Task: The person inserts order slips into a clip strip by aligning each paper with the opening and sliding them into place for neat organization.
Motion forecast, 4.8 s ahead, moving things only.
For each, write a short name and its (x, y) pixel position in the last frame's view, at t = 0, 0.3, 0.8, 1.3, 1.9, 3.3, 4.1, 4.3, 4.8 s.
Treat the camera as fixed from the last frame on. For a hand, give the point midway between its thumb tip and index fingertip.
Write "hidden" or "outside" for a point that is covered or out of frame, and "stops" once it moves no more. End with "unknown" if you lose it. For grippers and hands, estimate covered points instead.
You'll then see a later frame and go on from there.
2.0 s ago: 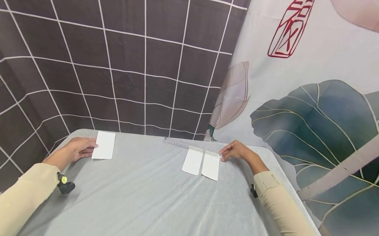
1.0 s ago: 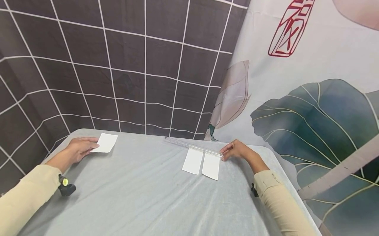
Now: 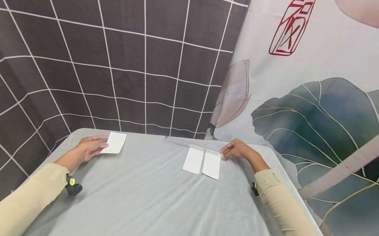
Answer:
white paper order slip: hidden (116, 144) (122, 143) (127, 145) (132, 146) (147, 146) (152, 148) stops

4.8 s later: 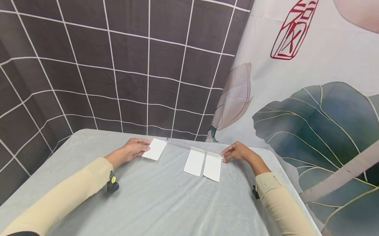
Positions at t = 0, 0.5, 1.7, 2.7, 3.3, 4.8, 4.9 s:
white paper order slip: (155, 149) (158, 149) (164, 150) (168, 152) (170, 152) (177, 154) (177, 154)
left hand: (152, 147) (155, 147) (161, 147) (165, 148) (167, 148) (174, 150) (175, 150)

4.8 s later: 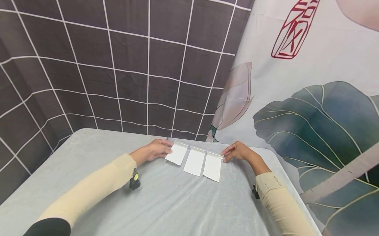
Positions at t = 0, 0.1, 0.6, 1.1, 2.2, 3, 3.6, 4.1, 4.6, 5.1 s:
left hand: (174, 150) (175, 150) (175, 150) (174, 149) (167, 143) (168, 139) (169, 140) (168, 142) (167, 142) (165, 142)

